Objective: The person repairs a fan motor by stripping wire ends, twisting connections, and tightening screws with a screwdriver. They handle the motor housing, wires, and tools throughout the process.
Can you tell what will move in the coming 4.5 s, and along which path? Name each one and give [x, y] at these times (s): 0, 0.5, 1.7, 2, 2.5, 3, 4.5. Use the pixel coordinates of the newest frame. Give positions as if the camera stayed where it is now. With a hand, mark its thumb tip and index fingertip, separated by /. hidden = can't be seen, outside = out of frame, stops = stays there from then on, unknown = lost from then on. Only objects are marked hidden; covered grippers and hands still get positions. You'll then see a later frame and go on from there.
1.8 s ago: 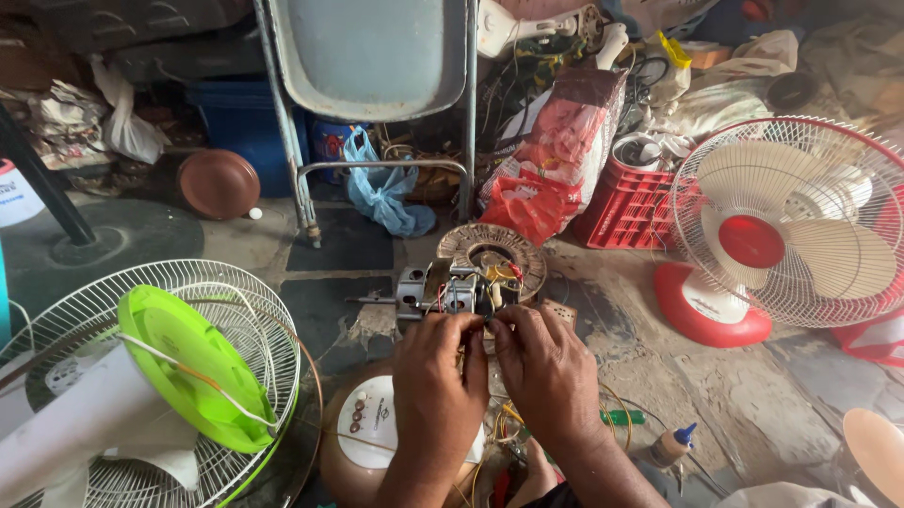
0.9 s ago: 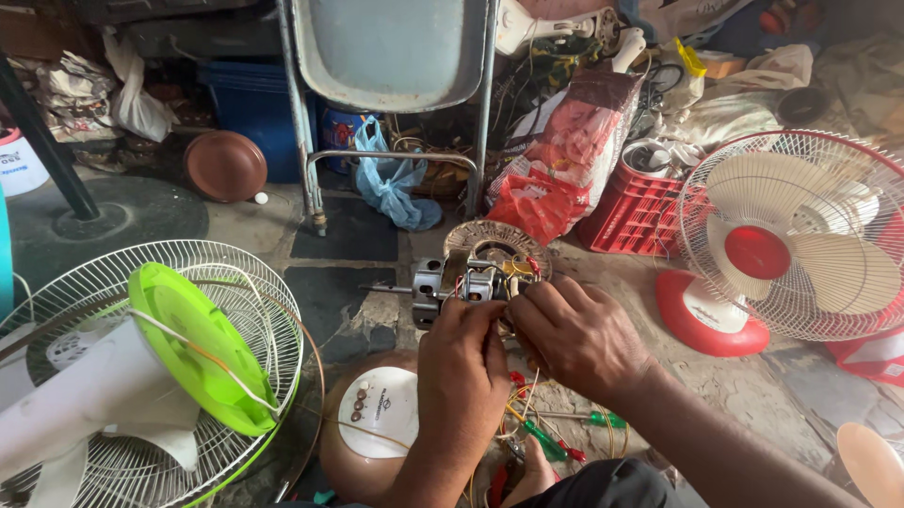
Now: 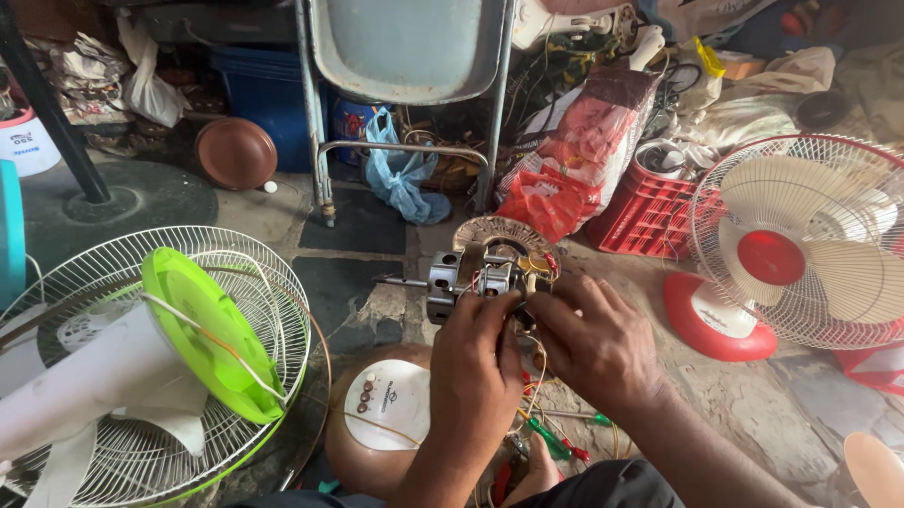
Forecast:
bunch of thin colored motor wires: [520, 301] [489, 318] [503, 308] [506, 304] [492, 321] [492, 330] [511, 320]
left hand: [505, 328]/[509, 297] [431, 372]/[429, 345] [448, 355]/[445, 336] [441, 372]/[443, 355] [463, 349]/[458, 344] [484, 361]/[477, 351] [501, 356]/[515, 333]
right hand: [538, 321]/[534, 296] [532, 359]/[538, 339] [519, 314]/[501, 327] [531, 321]/[519, 334] [530, 333]/[524, 334] [507, 351]/[511, 343] [524, 348]/[525, 351]

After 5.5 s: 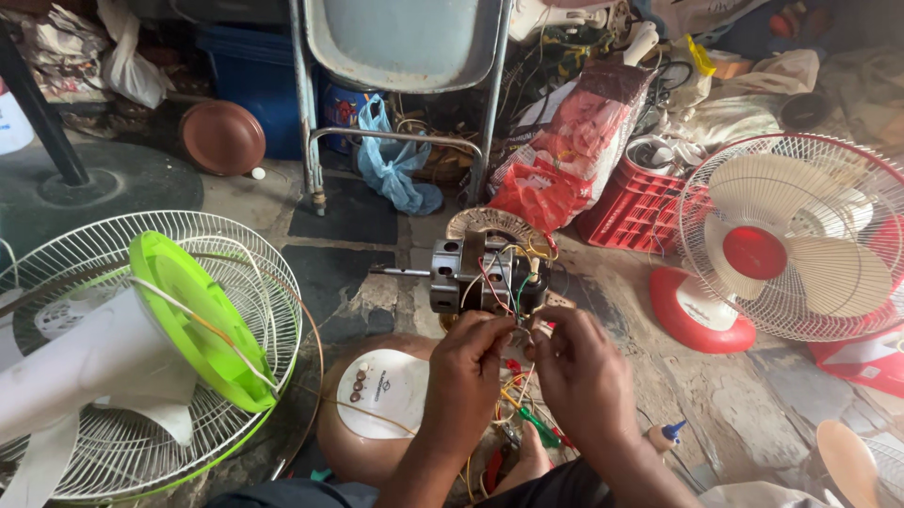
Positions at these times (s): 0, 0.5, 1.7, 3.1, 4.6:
bunch of thin colored motor wires: [514, 310] [513, 309] [494, 315] [492, 311] [507, 288]
left hand: [502, 341]/[513, 322] [499, 343]/[515, 320] [480, 337]/[478, 326] [483, 322]/[480, 312] [467, 252]/[458, 254]
right hand: [535, 337]/[536, 329] [531, 341]/[533, 333] [505, 348]/[507, 340] [497, 341]/[502, 325] [513, 320]/[519, 292]

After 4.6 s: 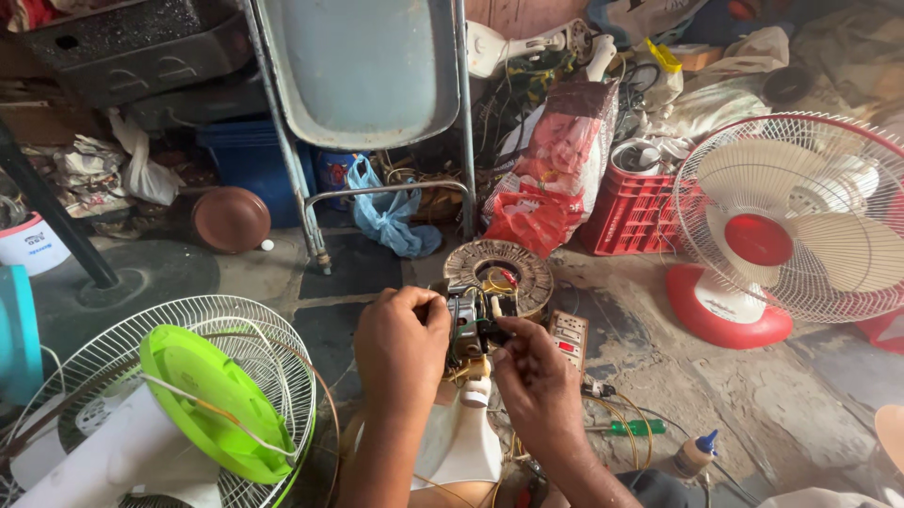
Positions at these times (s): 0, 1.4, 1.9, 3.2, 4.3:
table fan with exposed metal motor: [465, 323] [452, 322] [455, 324] [446, 320] [446, 320]
bunch of thin colored motor wires: [489, 325] [479, 307] [479, 310] [456, 363] [471, 361]
left hand: [438, 298]/[432, 301] [426, 295]/[419, 296] [433, 297]/[424, 298] [428, 417]/[427, 389] [469, 401]/[466, 383]
right hand: [499, 356]/[501, 327] [490, 321]/[486, 304] [490, 326]/[485, 309] [472, 395]/[479, 380] [497, 389]/[494, 383]

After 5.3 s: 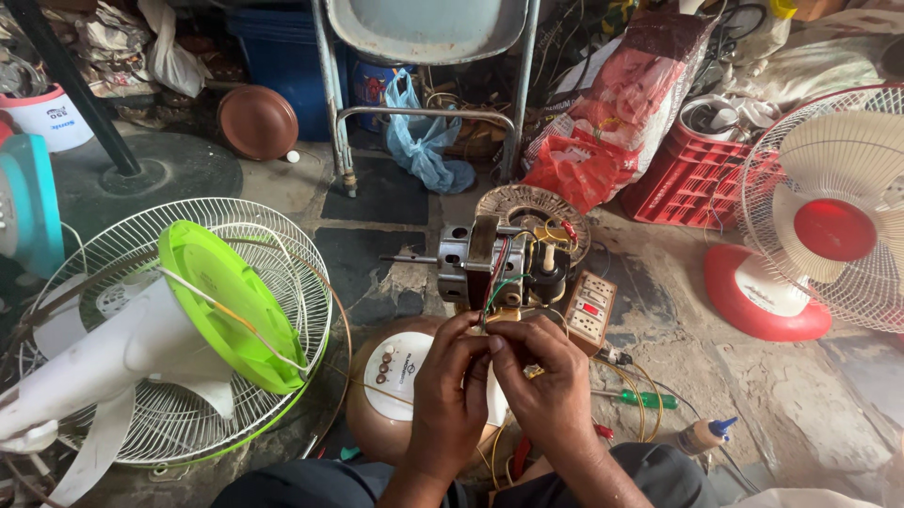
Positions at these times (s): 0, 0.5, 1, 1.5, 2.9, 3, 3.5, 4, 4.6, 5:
bunch of thin colored motor wires: [487, 309] [497, 307] [502, 307] [499, 303] [507, 297] [509, 300] [519, 300] [521, 306] [532, 304] [533, 306]
left hand: [485, 355]/[490, 338] [486, 351]/[492, 342] [492, 352]/[494, 341] [472, 340]/[480, 328] [489, 343]/[491, 327] [491, 353]/[493, 333] [503, 347]/[507, 322] [513, 341]/[515, 323] [527, 348]/[536, 312] [524, 332]/[535, 316]
right hand: [499, 342]/[496, 329] [508, 325]/[509, 305] [527, 322]/[529, 317] [512, 322]/[512, 309] [523, 304]/[525, 305] [537, 305]/[537, 312] [532, 327]/[537, 326] [531, 333]/[536, 321] [558, 321]/[553, 334] [564, 328]/[559, 328]

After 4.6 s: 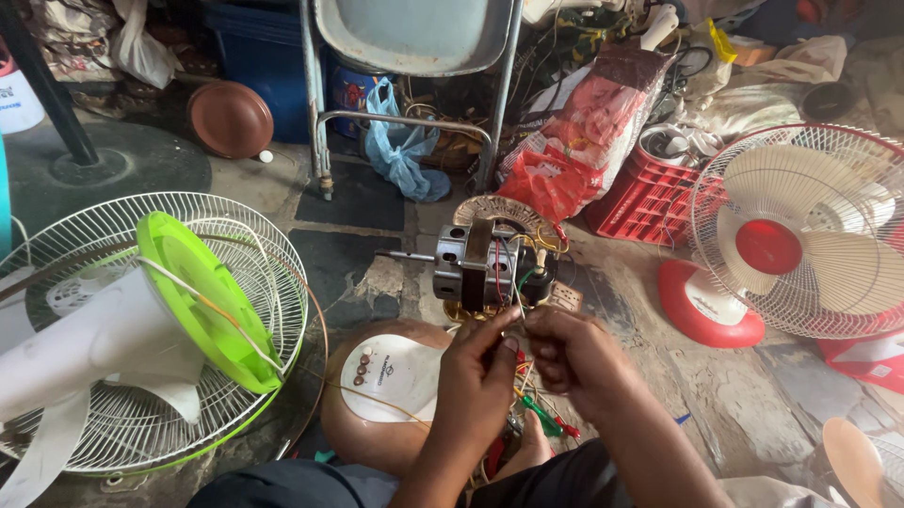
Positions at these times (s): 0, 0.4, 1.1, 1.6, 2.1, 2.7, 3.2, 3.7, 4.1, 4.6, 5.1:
bunch of thin colored motor wires: [514, 303] [514, 306] [513, 305] [512, 304] [513, 305] [507, 306] [504, 304] [502, 307] [504, 305] [498, 302] [495, 307]
left hand: [510, 344]/[518, 311] [507, 329]/[517, 315] [503, 335]/[513, 313] [503, 334]/[511, 313] [492, 335]/[505, 312] [488, 339]/[502, 317] [482, 340]/[497, 316] [480, 348]/[498, 319] [483, 342]/[498, 317] [488, 321]/[473, 302] [465, 314]/[469, 314]
right hand: [537, 321]/[532, 332] [542, 327]/[538, 327] [527, 323]/[523, 324] [538, 336]/[537, 323] [520, 332]/[504, 333] [516, 336]/[522, 320] [518, 339]/[517, 327] [503, 337]/[496, 333] [519, 342]/[518, 323] [514, 330]/[516, 317] [521, 333]/[524, 333]

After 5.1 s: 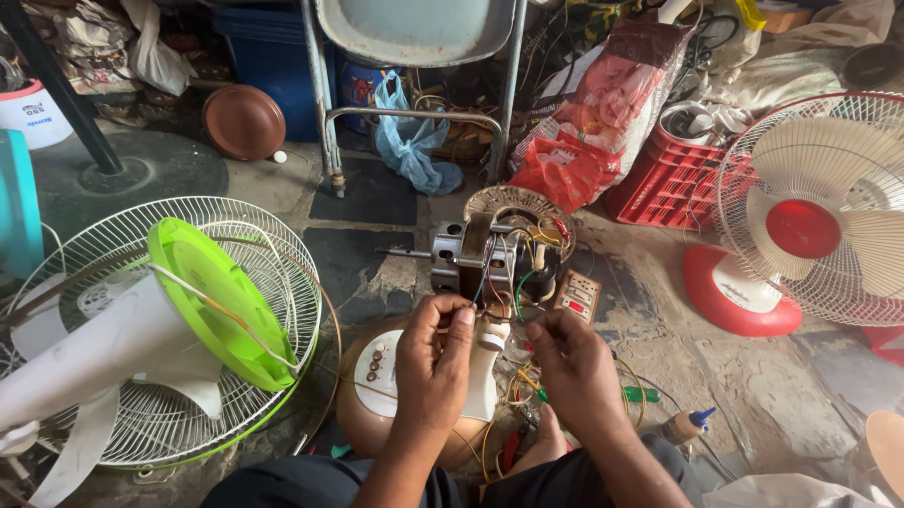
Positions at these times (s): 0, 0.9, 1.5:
left hand: [468, 311]/[472, 311] [483, 322]/[490, 305] [464, 314]/[467, 299]
right hand: [529, 328]/[532, 328] [501, 325]/[500, 304] [511, 313]/[513, 318]

